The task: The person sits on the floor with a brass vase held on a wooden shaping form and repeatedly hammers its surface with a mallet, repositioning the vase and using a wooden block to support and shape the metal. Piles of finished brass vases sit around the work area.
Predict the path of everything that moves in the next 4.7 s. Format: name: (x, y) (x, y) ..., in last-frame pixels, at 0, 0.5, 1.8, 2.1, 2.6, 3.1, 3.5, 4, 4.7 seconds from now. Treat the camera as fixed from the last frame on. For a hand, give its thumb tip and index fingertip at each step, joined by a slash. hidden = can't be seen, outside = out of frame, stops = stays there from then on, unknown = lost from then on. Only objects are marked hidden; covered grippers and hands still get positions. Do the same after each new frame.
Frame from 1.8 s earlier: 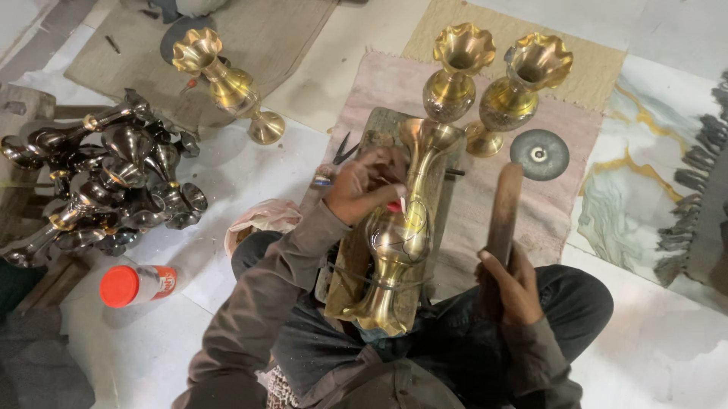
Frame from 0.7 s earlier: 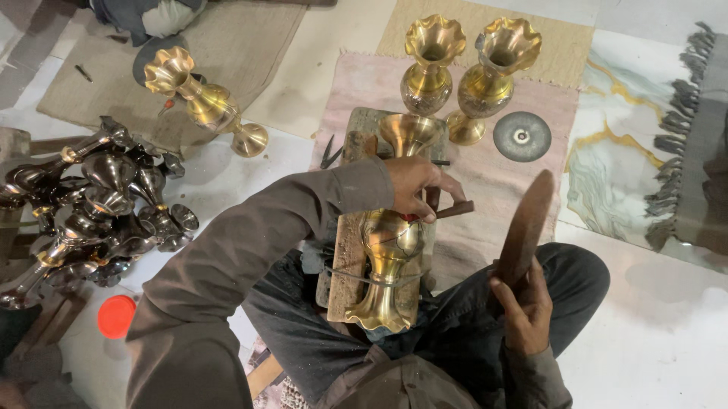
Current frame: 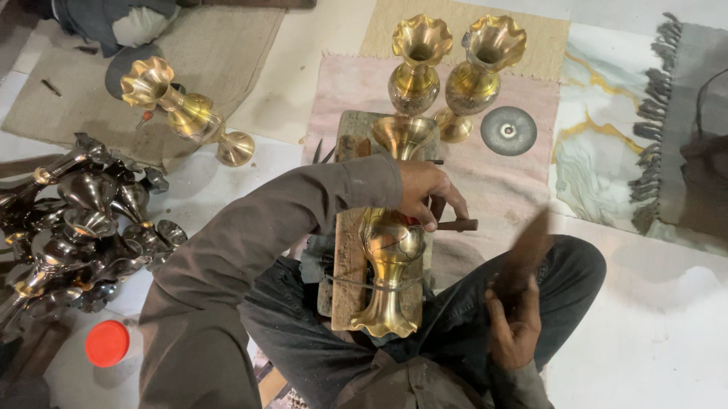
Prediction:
wooden mallet stick: (522, 261) (533, 270) (511, 278) (535, 283) (459, 263) (471, 238) (484, 226) (504, 211) (496, 214)
small metal chisel: (450, 226) (450, 231) (444, 234) (443, 235) (436, 181) (435, 195) (437, 195) (439, 199) (440, 202)
left hand: (430, 232)/(469, 219) (430, 235)/(467, 230) (421, 235)/(457, 237) (423, 235)/(460, 233) (425, 202)/(448, 170) (423, 214)/(444, 173) (423, 215)/(447, 174) (423, 215)/(450, 186) (424, 218)/(453, 185)
right hand: (493, 295)/(521, 263) (490, 298)/(523, 269) (494, 298)/(526, 271) (496, 300)/(532, 277) (465, 306)/(477, 269) (477, 275)/(483, 235) (498, 259)/(499, 220) (508, 251)/(518, 205) (510, 252)/(523, 210)

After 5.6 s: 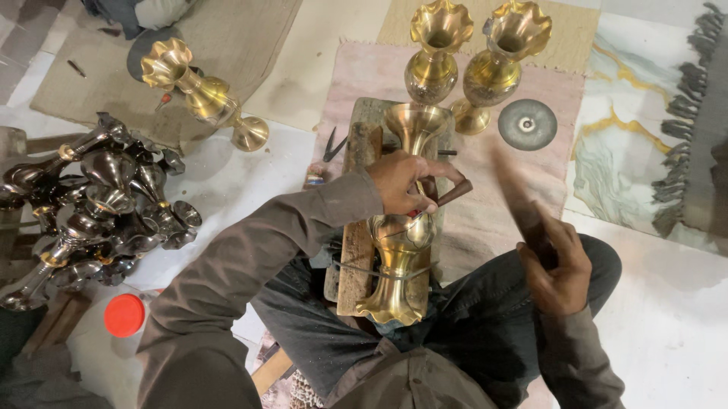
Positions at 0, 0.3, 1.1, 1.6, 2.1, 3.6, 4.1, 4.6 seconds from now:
wooden mallet stick: (523, 208) (540, 193) (521, 221) (540, 213) (550, 209) (527, 226) (540, 224) (521, 243)
small metal chisel: (449, 195) (450, 197) (448, 201) (445, 202) (445, 202) (441, 204) (431, 214) (435, 213)
left hand: (432, 211)/(468, 183) (430, 213)/(466, 182) (427, 215)/(461, 188) (428, 218)/(463, 186) (424, 216)/(460, 186) (421, 217)/(453, 188) (415, 220)/(451, 195) (419, 225)/(454, 196)
right hand: (519, 248)/(540, 205) (517, 255)/(539, 216) (518, 261)/(539, 223) (520, 265)/(547, 223) (523, 268)/(546, 227) (520, 269)/(543, 224) (521, 269)/(543, 231) (522, 276)/(533, 235)

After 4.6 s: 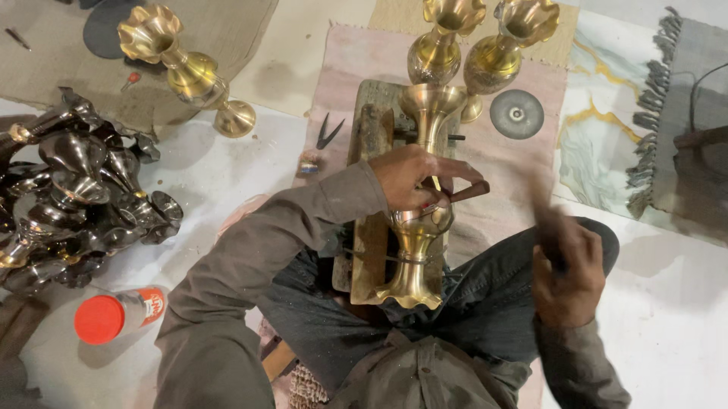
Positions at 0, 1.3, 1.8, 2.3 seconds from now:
wooden mallet stick: (547, 222) (540, 225) (511, 214) (518, 221)
small metal chisel: (464, 194) (449, 208) (444, 209) (439, 212)
left hand: (446, 207)/(485, 176) (435, 214)/(470, 191) (432, 212)/(464, 190) (428, 221)/(458, 197)

